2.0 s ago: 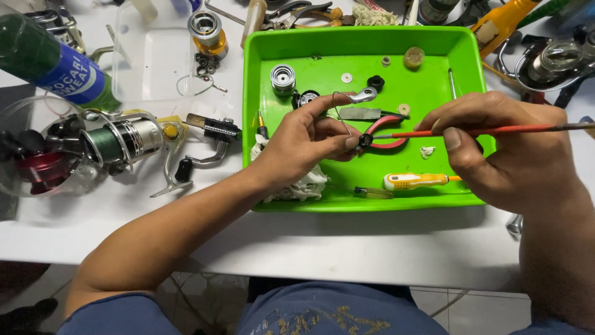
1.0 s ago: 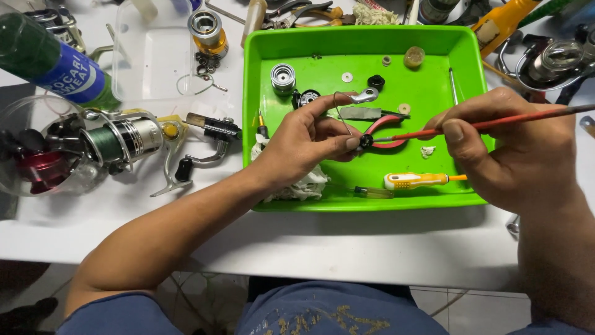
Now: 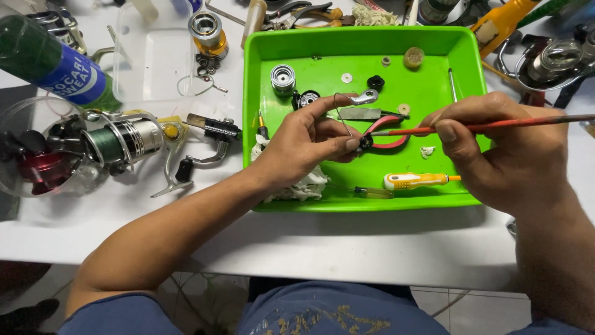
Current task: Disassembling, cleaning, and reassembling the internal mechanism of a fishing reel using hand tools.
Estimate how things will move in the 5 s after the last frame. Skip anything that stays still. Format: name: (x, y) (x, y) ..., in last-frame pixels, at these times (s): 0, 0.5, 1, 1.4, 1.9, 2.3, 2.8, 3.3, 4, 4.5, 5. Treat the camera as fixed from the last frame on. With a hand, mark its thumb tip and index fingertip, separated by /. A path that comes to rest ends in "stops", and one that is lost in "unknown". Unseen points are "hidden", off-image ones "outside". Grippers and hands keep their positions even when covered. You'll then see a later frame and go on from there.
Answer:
red-handled paintbrush: (483, 127) (481, 128) (483, 137) (483, 132) (482, 136) (468, 151) (470, 146) (473, 145) (487, 140) (435, 112) (420, 133)
bail wire assembly with silver and black ends: (351, 117) (352, 119) (351, 118) (352, 118) (352, 120) (353, 120) (356, 120) (358, 123) (358, 121) (371, 127) (374, 146)
left hand: (354, 142)/(357, 102) (354, 143)/(358, 100) (353, 142)/(355, 98) (354, 142)/(356, 98) (354, 143)/(357, 96) (354, 143)/(358, 97) (356, 147)/(360, 96) (358, 150)/(362, 100) (355, 146)/(361, 100) (361, 152)/(367, 109) (367, 175)/(375, 114)
right hand: (442, 125)/(443, 119) (439, 127)/(440, 126) (438, 125)/(447, 140) (445, 117)/(448, 141) (437, 126)/(449, 135) (424, 153)/(420, 142) (422, 146)/(422, 137) (427, 147)/(424, 140) (459, 134)/(449, 129) (391, 160)/(403, 113) (385, 167)/(393, 143)

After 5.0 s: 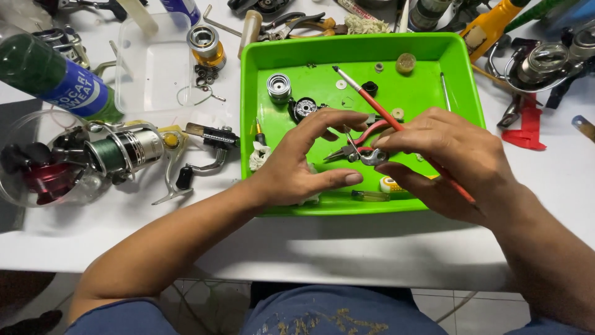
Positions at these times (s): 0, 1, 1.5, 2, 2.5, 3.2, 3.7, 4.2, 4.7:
red-handled paintbrush: (407, 136) (465, 63) (458, 64) (496, 63) (476, 150) (474, 167) (474, 167) (476, 168) (484, 123)
bail wire assembly with silver and black ends: (363, 149) (358, 146) (359, 147) (358, 143) (356, 141) (357, 142) (356, 142) (357, 143) (333, 142)
left hand: (359, 178)/(365, 119) (354, 159)/(355, 149) (354, 158)/(358, 150) (355, 158)/(357, 143) (355, 154)/(355, 141) (358, 158)/(357, 142) (357, 158)/(356, 142) (358, 159)/(357, 141) (325, 124)/(329, 129)
right hand: (376, 170)/(381, 146) (458, 52)/(452, 60) (449, 55)/(444, 60) (544, 35)/(520, 52) (511, 143)/(485, 139) (474, 161)/(453, 155) (472, 160)/(455, 156) (465, 160)/(453, 162) (556, 154)/(503, 128)

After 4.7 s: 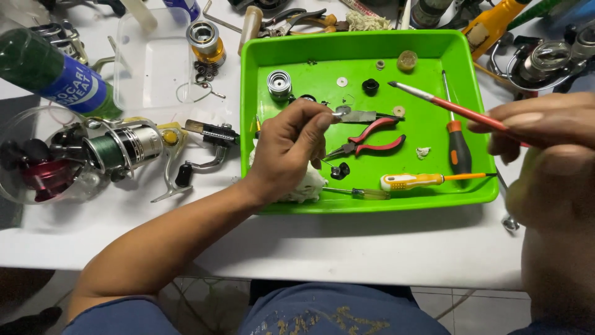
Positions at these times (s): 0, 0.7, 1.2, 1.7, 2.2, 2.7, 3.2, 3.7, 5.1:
red-handled paintbrush: (488, 122) (390, 169) (385, 170) (383, 171) (395, 171) (393, 170) (394, 170) (393, 172) (516, 13)
bail wire assembly with silver and black ends: (335, 140) (323, 128) (323, 128) (323, 129) (323, 129) (324, 129) (324, 130) (325, 131) (331, 136)
left hand: (326, 122)/(330, 127) (308, 97)/(316, 115) (309, 99)/(317, 116) (310, 99)/(317, 118) (311, 100)/(318, 117) (311, 100)/(318, 119) (311, 101)/(318, 119) (313, 101)/(319, 120) (319, 109)/(330, 122)
right hand: (561, 154)/(507, 127) (378, 180)/(377, 164) (373, 182)/(372, 165) (370, 183)/(371, 165) (384, 178)/(383, 162) (380, 178)/(377, 156) (383, 175)/(377, 153) (379, 180)/(380, 160) (506, 40)/(503, 23)

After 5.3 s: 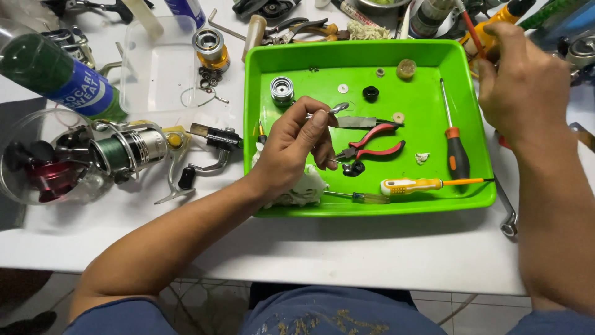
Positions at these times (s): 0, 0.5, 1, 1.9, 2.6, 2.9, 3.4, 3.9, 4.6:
red-handled paintbrush: (478, 43) (464, 66) (464, 71) (458, 69) stops
bail wire assembly with silver and black ends: (337, 138) (359, 148) (366, 162) (342, 138) (368, 147) (362, 142) (364, 143) (366, 139) (363, 135)
left hand: (324, 118)/(332, 127) (350, 154)/(355, 154) (355, 172)/(359, 163) (327, 126)/(338, 123) (349, 163)/(356, 155) (341, 154)/(349, 152) (347, 160)/(355, 154) (349, 160)/(355, 154) (347, 151)/(361, 144)
right hand: (482, 65)/(490, 30) (461, 69)/(463, 58) (460, 70)/(471, 47) (346, 176)/(351, 158) (378, 162)/(382, 135) (385, 150)/(373, 119) (382, 146)/(366, 130) (382, 136)/(370, 130) (374, 138)/(358, 132)

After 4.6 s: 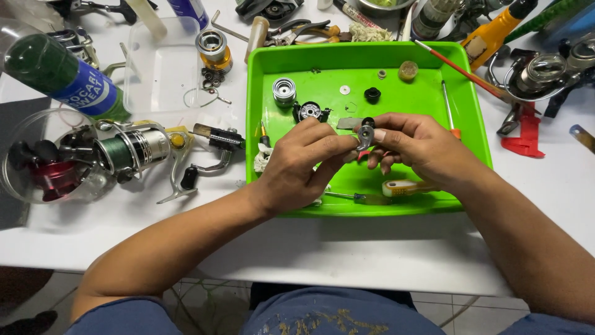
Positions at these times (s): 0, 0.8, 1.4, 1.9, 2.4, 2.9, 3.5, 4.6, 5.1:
bail wire assembly with silver and black ends: (365, 135) (349, 132) (404, 100) (425, 92) (403, 103) (442, 78) stops
crumpled white tissue: (318, 196) (318, 196) (318, 196) (318, 196) (318, 196) (318, 196) (342, 141) (338, 98) (338, 105)
left hand: (350, 151)/(364, 143) (335, 124)/(337, 130) (337, 122)/(344, 116) (338, 125)/(343, 122) (340, 128)/(342, 124) (321, 181)/(336, 153) (323, 143)/(325, 137) (328, 127)/(330, 123) (331, 135)/(341, 121)
right hand: (376, 138)/(360, 132) (353, 153)/(357, 151) (413, 115)/(424, 107) (439, 87)/(457, 88) (423, 124)/(422, 118) (433, 108)/(437, 86) (435, 117)/(440, 103) (361, 153)/(348, 142) unknown

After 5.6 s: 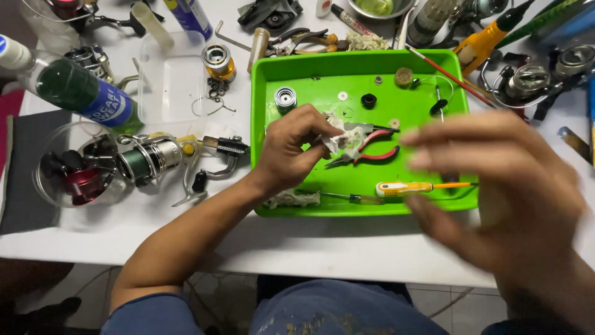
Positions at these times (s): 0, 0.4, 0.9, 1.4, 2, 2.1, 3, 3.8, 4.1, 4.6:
crumpled white tissue: (342, 136) (329, 118) (283, 182) stops
black reel rotor: (306, 115) (306, 115) (306, 115) (306, 115) (306, 115) (305, 121) (340, 146) (329, 143) (328, 148) (331, 148)
left hand: (332, 142)/(338, 136) (323, 122)/(324, 100) (305, 130)/(314, 117) (274, 107)/(284, 106) (281, 107)/(283, 104) (281, 106)/(283, 102) (345, 164)/(340, 125) (335, 152)/(331, 125) (334, 149)/(336, 133) (335, 148)/(340, 139)
right hand: (405, 222)/(412, 180) (342, 129)/(344, 115) (379, 120)/(372, 111) (389, 102)/(388, 89) (319, 132)/(324, 112) (317, 128)/(323, 113) (347, 150)/(339, 123) (364, 129)/(369, 113) (337, 158)/(348, 142) (340, 155)/(355, 144)

